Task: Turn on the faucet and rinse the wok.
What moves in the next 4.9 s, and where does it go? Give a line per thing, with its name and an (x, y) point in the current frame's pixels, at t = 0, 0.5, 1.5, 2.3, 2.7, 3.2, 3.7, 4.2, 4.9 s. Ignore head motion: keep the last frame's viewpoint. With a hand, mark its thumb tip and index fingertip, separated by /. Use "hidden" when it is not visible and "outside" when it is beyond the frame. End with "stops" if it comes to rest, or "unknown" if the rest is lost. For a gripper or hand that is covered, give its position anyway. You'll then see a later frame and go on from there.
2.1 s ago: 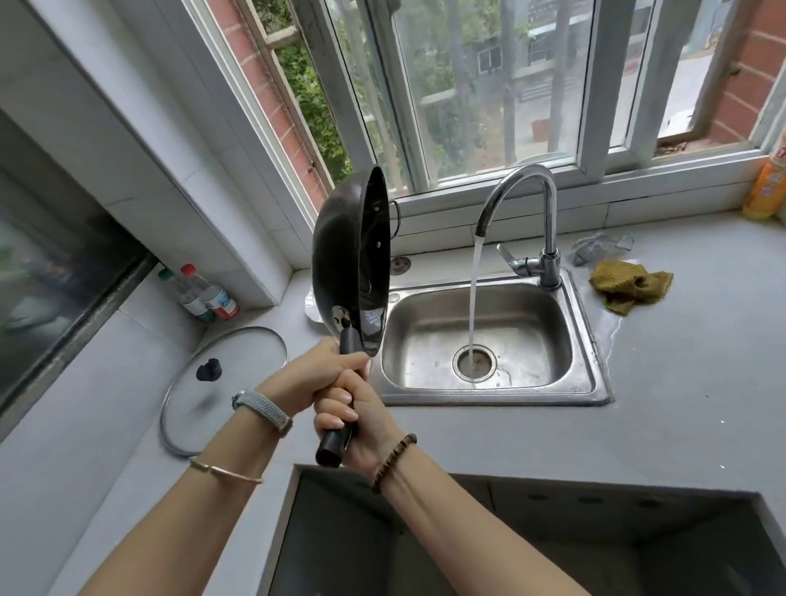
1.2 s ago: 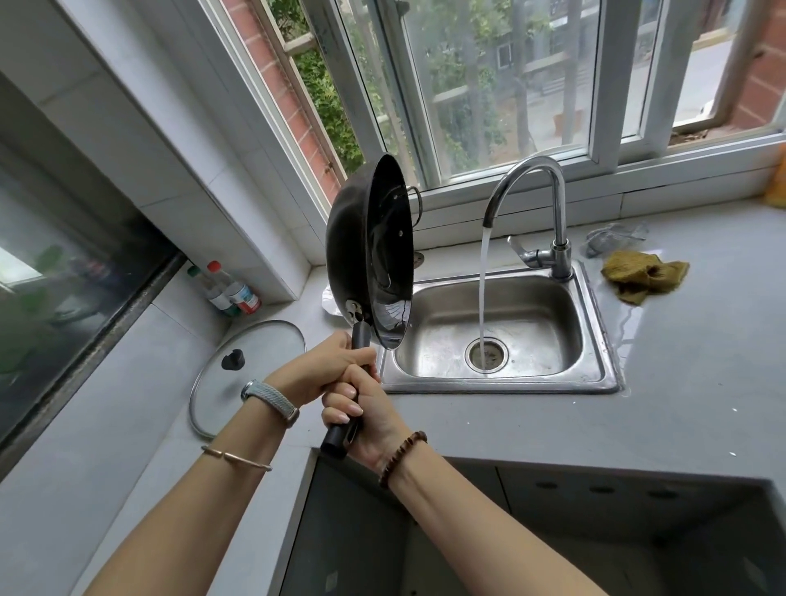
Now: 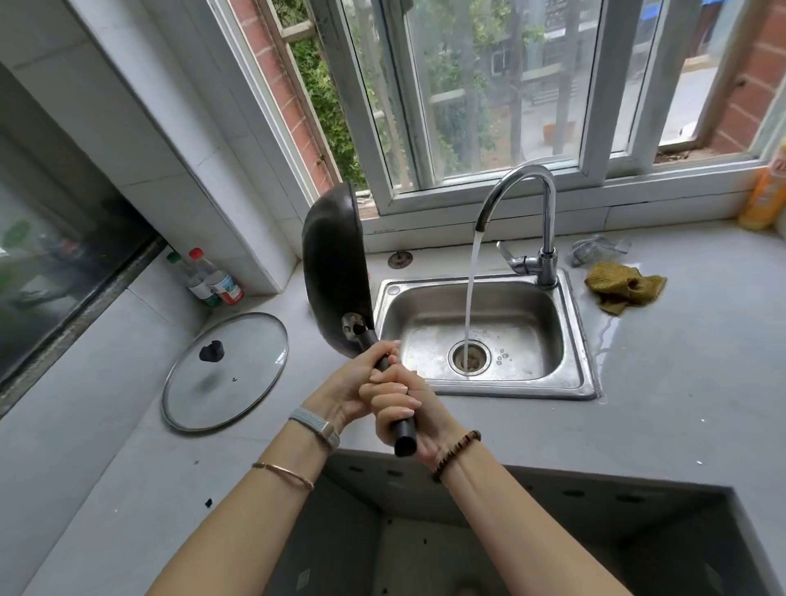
black wok: (336, 268) (345, 272) (386, 299) (438, 317) (468, 320) (482, 324) (415, 306) (373, 289) (369, 277)
left hand: (407, 345)/(392, 359) (386, 347)/(381, 354) (424, 389)/(412, 406) (468, 413)/(455, 429) (496, 417)/(482, 432) (512, 419)/(495, 433) (449, 393)/(435, 407) (408, 373)/(397, 392) (405, 359)/(395, 376)

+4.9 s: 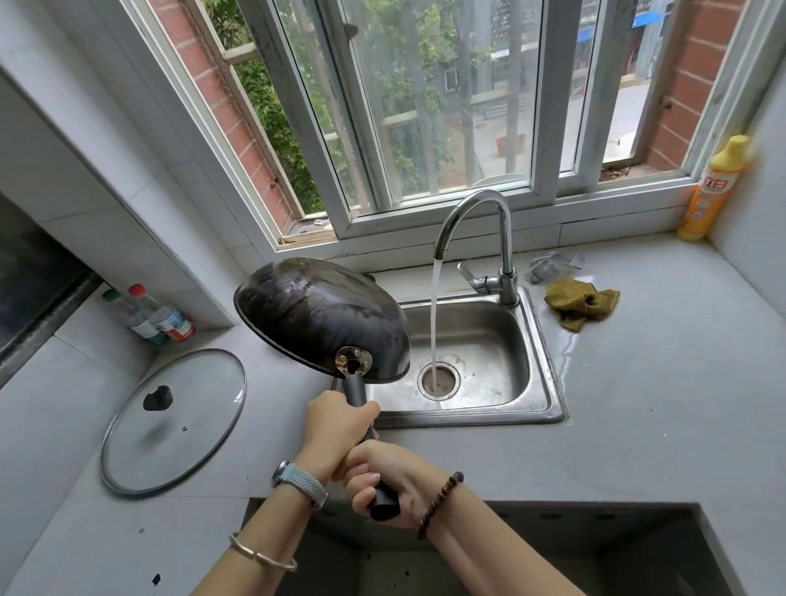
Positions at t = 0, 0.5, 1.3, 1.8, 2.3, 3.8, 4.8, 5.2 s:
black wok: (323, 318) (343, 292) (398, 296) (352, 307) (320, 310) (354, 330) (303, 381) (291, 412)
left hand: (367, 403)/(357, 422) (400, 366)/(393, 388) (448, 375)/(442, 394) (408, 385)/(402, 406) (379, 387)/(375, 409) (421, 403)/(416, 426) (365, 483)/(365, 493) (349, 521)/(355, 528)
right hand: (343, 477)/(352, 466) (378, 430)/(390, 419) (431, 438)/(441, 424) (388, 453)/(401, 442) (362, 458)/(372, 446) (411, 476)/(418, 459) (325, 560)/(336, 565) outside

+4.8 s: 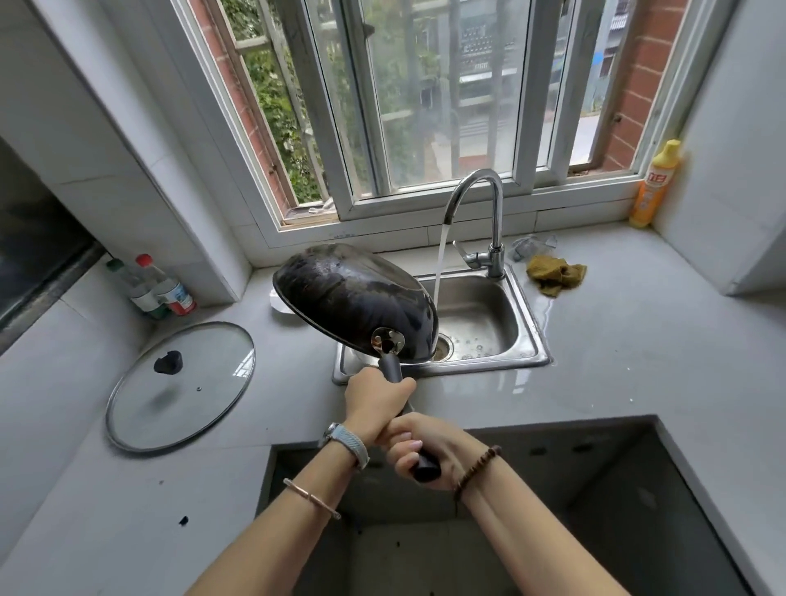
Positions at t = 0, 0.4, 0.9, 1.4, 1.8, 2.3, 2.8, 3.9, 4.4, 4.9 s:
black wok: (356, 301) (350, 323) (416, 323) (448, 305) (448, 300) (451, 316) (486, 305) (460, 291) (398, 312) (345, 289)
left hand: (410, 381)/(403, 401) (401, 407)/(399, 425) (459, 404)/(455, 420) (482, 380)/(481, 394) (482, 373)/(481, 385) (486, 401)/(485, 407) (520, 395)/(517, 401) (478, 367)/(476, 374) (432, 385)/(429, 400) (393, 363)/(375, 375)
right hand: (382, 441)/(398, 434) (363, 467)/(371, 461) (416, 457)/(423, 448) (442, 421)/(448, 410) (442, 413)/(446, 404) (448, 452)/(452, 437) (477, 447)/(479, 429) (436, 407)/(439, 396) (383, 431)/(392, 425) (346, 411)/(362, 415)

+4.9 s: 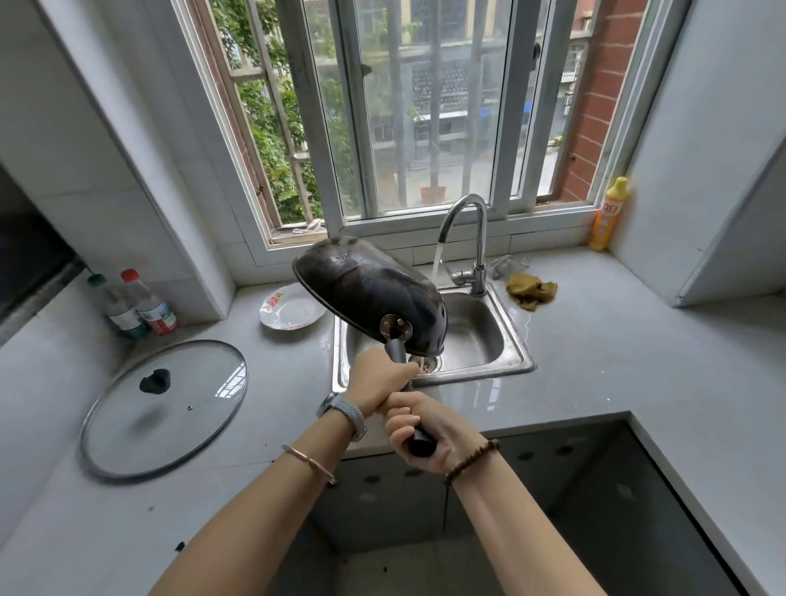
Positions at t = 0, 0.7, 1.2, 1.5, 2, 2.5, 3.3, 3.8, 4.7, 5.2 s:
black wok: (371, 295) (403, 284) (414, 287) (424, 289) (416, 297) (414, 290) (374, 270) (367, 285) (385, 261) (381, 262)
left hand: (411, 365)/(397, 375) (454, 344)/(452, 362) (469, 344)/(471, 353) (480, 343)/(482, 350) (483, 341)/(475, 366) (458, 355)/(454, 367) (420, 346)/(408, 363) (415, 354)/(400, 376) (435, 309)/(439, 318) (454, 309)/(471, 310)
right hand: (378, 408)/(400, 407) (450, 392)/(457, 378) (473, 388)/(463, 374) (486, 386)/(477, 374) (486, 392)/(487, 379) (459, 395)/(485, 383) (413, 389)/(445, 383) (404, 403)/(426, 394) (449, 336)/(447, 340) (465, 334)/(459, 321)

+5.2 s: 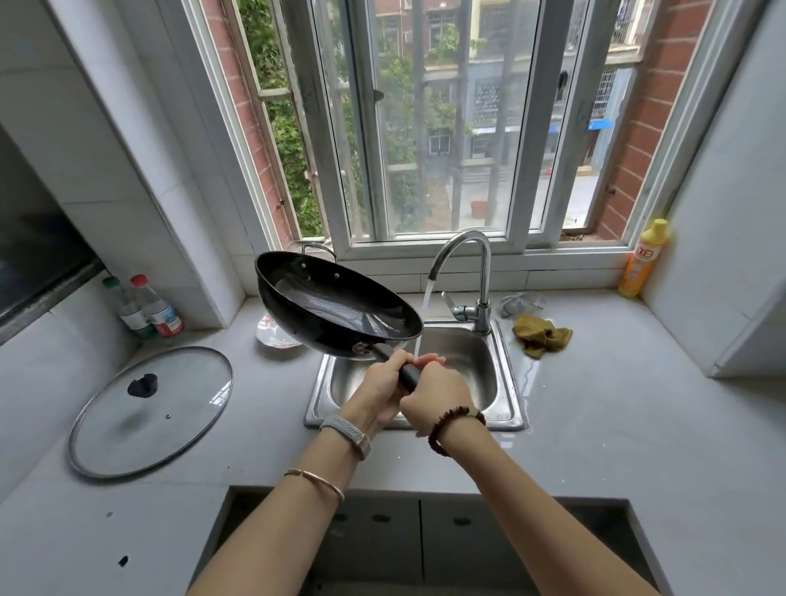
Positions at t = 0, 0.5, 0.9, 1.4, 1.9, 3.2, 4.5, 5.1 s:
black wok: (338, 305) (358, 318) (377, 339) (400, 365) (370, 363) (365, 380) (318, 316) (333, 303)
left hand: (415, 362)/(431, 366) (410, 387)/(407, 400) (431, 400)/(437, 418) (452, 430)/(461, 452) (422, 420)/(431, 441) (412, 439)/(417, 461) (361, 400)/(363, 412) (352, 402)/(340, 406)
right hand: (414, 396)/(416, 378) (379, 436)/(384, 425) (410, 450)/(411, 436) (435, 481)/(434, 466) (409, 472)/(409, 460) (390, 492)/(391, 483) (334, 437)/(367, 431) (319, 442)/(351, 445)

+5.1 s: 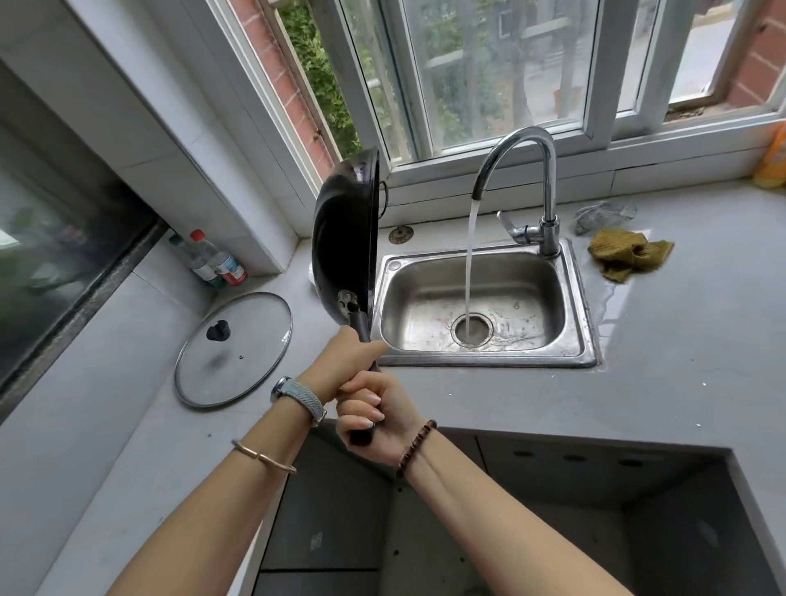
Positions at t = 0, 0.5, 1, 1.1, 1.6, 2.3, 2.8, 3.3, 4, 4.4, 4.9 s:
black wok: (346, 243) (345, 247) (351, 235) (353, 232) (356, 224) (345, 251) (319, 314) (307, 326) (305, 339) stops
left hand: (383, 348)/(368, 353) (375, 351)/(362, 355) (372, 345)/(361, 348) (372, 342)/(360, 345) (369, 337)/(356, 340) (379, 352)/(380, 368) (370, 389)/(370, 401) (362, 394)/(358, 408) (369, 418)/(367, 416) (367, 421)/(374, 424) (336, 423)/(349, 418)

